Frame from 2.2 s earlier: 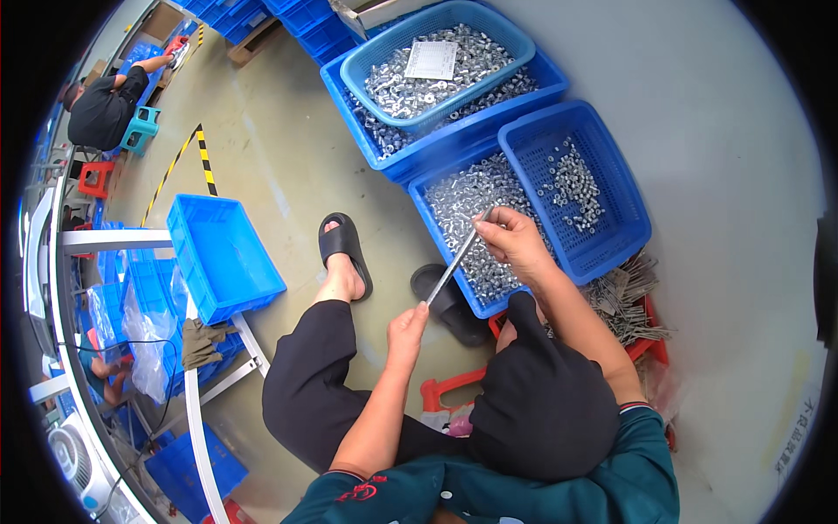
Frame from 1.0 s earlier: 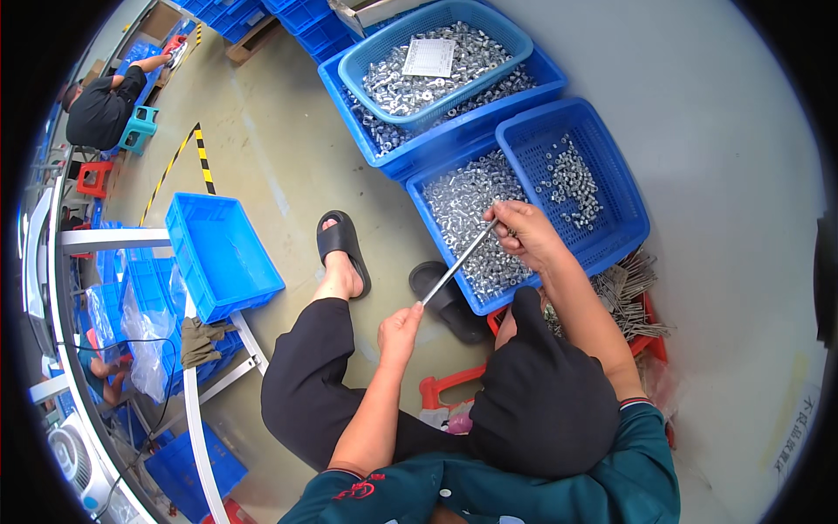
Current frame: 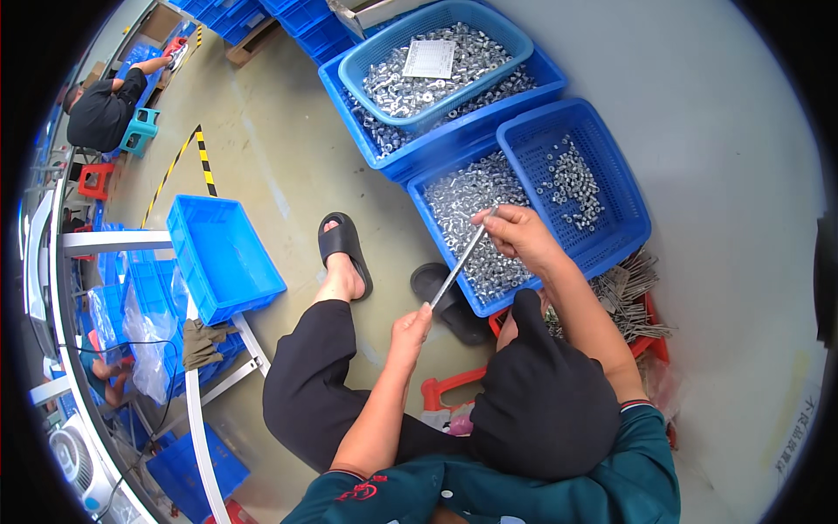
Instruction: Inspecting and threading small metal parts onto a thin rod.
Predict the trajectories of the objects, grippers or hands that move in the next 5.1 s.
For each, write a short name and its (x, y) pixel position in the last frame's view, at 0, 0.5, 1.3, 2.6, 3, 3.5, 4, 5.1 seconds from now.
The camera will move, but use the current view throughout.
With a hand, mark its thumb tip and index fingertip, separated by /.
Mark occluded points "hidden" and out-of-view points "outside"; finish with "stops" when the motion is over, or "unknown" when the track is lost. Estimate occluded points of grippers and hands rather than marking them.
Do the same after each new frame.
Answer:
thin metal rod: (462, 259) (449, 259) (454, 265) (463, 258) (497, 216) (495, 246) (452, 267) (472, 283)
handful of small metal parts: (505, 235) (507, 245) (493, 230) hidden hidden hidden (533, 230) (526, 238)
left hand: (424, 303)/(422, 330) (418, 300)/(418, 325) (418, 305)/(415, 329) (422, 302)/(421, 324) (442, 263)/(444, 282) (432, 313)/(422, 334) (418, 326)/(416, 349) (429, 333)/(423, 349)
right hand: (486, 219)/(475, 225) (500, 224)/(491, 227) (485, 218)/(478, 220) (490, 223)/(479, 223) (457, 283)/(447, 285) (545, 197)/(525, 200) (526, 202)/(520, 213) (522, 216)/(513, 226)

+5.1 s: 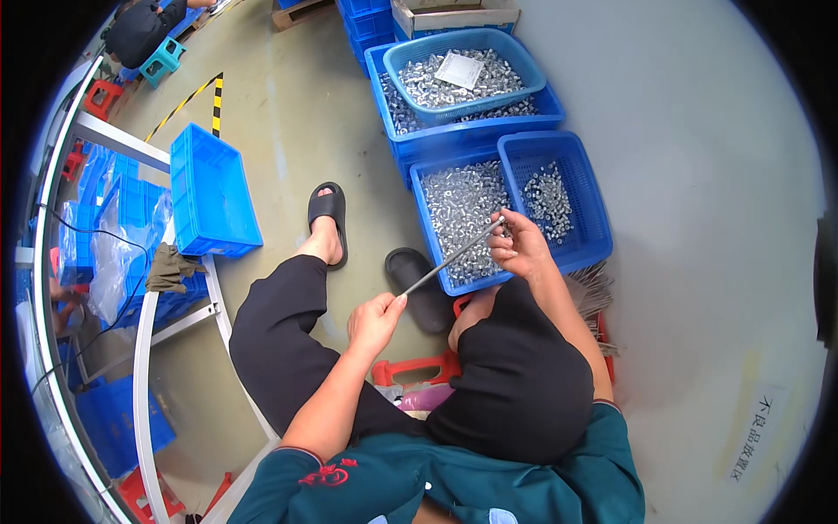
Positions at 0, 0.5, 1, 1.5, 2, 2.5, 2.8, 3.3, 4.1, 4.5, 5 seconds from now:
thin metal rod: (452, 258) (443, 244) (448, 248) (446, 252) (444, 247) (440, 249) (442, 247) (440, 245) (441, 229) (443, 243) (443, 247)
handful of small metal parts: (505, 229) (493, 229) (501, 216) (497, 221) (493, 213) (501, 217) (496, 219) (490, 218) (463, 256) (500, 212) (494, 217)
left hand: (402, 297)/(392, 315) (401, 287)/(391, 307) (399, 294)/(388, 313) (396, 295)/(385, 314) (397, 293)/(387, 312) (394, 292)/(385, 309) (394, 294)/(385, 310) (392, 293)/(382, 310) (399, 275)/(391, 294) (393, 292)/(382, 310) (392, 293)/(381, 309)
right hand: (506, 210)/(496, 216) (490, 214)/(476, 210) (504, 201)/(491, 204) (495, 204)/(485, 209) (491, 200)/(481, 201) (499, 203)/(485, 206) (499, 201)/(484, 204) (488, 204)/(478, 201) (453, 242)/(439, 242) (505, 198)/(491, 205) (491, 203)/(481, 207)

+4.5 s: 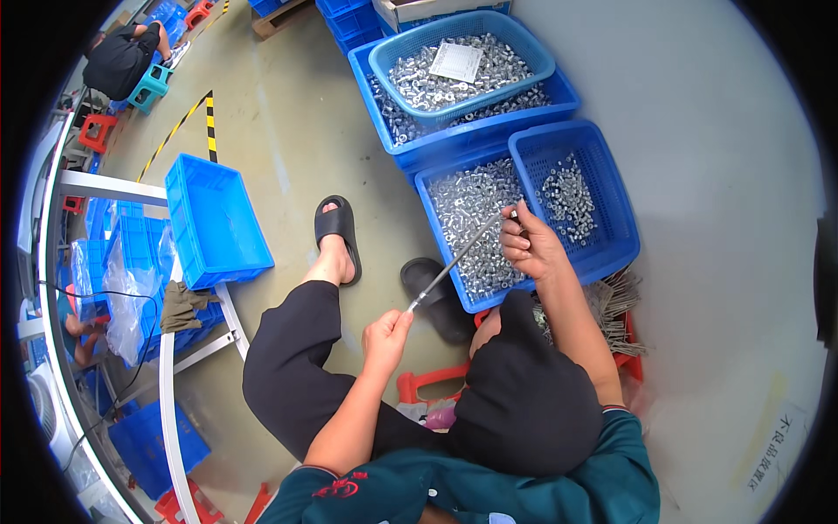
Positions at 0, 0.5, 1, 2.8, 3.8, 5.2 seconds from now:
handful of small metal parts: (517, 221) (510, 228) (488, 268) (486, 261) hidden (505, 224)
right hand: (521, 204)/(507, 214) (506, 213)/(495, 218) (475, 253)/(465, 247) (481, 247)/(467, 245) (495, 222)/(492, 226) (513, 214)/(500, 213)

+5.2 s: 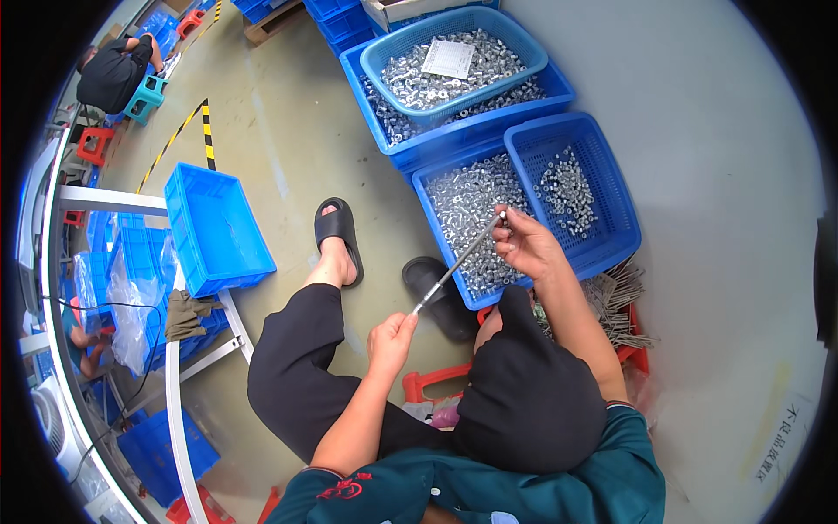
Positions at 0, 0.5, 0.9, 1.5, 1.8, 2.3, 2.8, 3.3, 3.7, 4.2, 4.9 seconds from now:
right hand: (512, 210)/(498, 210) (507, 208)/(497, 209) (492, 212)/(491, 218) (501, 221)/(493, 218) (515, 207)/(507, 205) (503, 210)/(497, 217) (477, 246)/(466, 243) (511, 206)/(502, 216) (508, 201)/(502, 216) (507, 204)/(500, 215) (514, 207)/(505, 219)

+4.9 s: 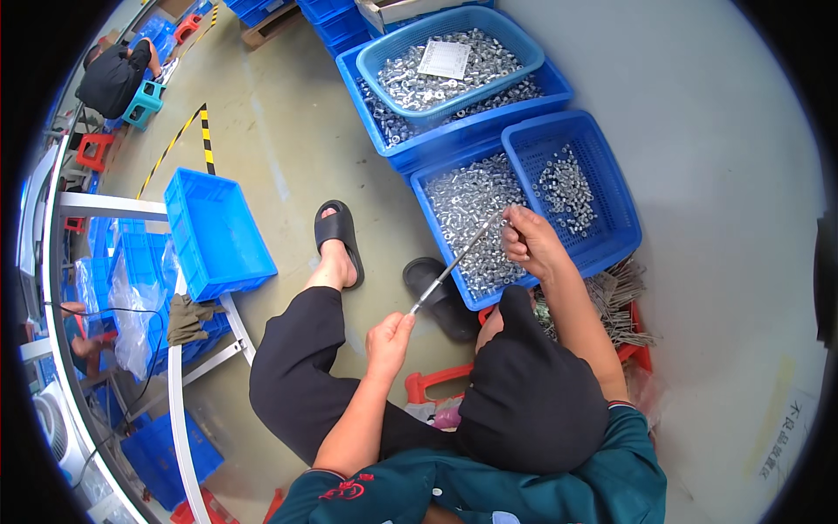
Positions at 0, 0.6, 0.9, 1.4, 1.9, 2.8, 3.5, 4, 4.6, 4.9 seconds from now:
thin metal rod: (457, 262) (457, 265) (459, 267) (457, 268) (440, 252) (458, 260) (456, 250) (464, 246) (491, 264) (492, 246)
handful of small metal parts: hidden hidden hidden hidden hidden (500, 226) (517, 217) (539, 201) (616, 216) (610, 198)
left hand: (411, 316)/(401, 333) (411, 317)/(401, 335) (413, 317)/(401, 336) (416, 319)/(408, 337) (406, 310)/(404, 330) (421, 314)/(417, 333) (415, 313)/(413, 333) (415, 311)/(415, 333) (424, 321)/(420, 344) (424, 307)/(417, 331)
right hand: (514, 206)/(504, 219) (514, 209)/(504, 212) (513, 210)/(500, 215) (502, 211)/(487, 222) (468, 240)/(462, 208) (500, 202)/(491, 212) (514, 181)/(499, 184) (532, 151)/(513, 158) (615, 143)/(588, 157) (610, 129)/(584, 137)

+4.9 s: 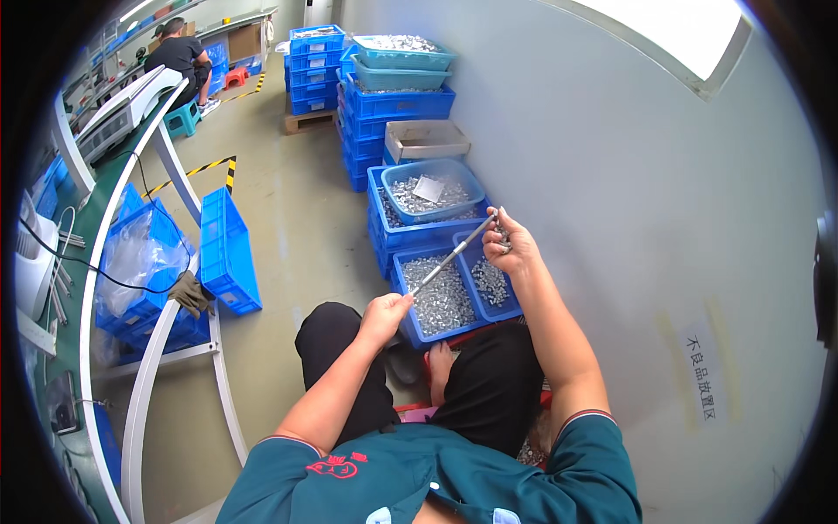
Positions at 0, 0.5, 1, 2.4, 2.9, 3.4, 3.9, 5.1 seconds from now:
thin metal rod: (452, 255) (448, 252) (445, 255) (440, 270) (438, 263) (434, 263) (440, 260) (436, 269)
handful of small metal parts: (503, 234) (487, 237) (484, 258) (478, 248) (480, 244) (488, 244) hidden (476, 251)
left hand: (409, 295)/(399, 316) (411, 294)/(403, 313) (412, 293)/(407, 312) (402, 307)/(394, 324) (397, 305)/(390, 323) (393, 298)/(381, 314) (401, 298)/(394, 316) (399, 305)/(391, 322)
right hand: (502, 206)/(492, 210) (489, 212)/(480, 213) (472, 237)/(465, 240) (480, 224)/(468, 228) (477, 225)/(468, 226) (476, 227)/(468, 231) (455, 248)/(447, 250) (477, 232)/(468, 237)

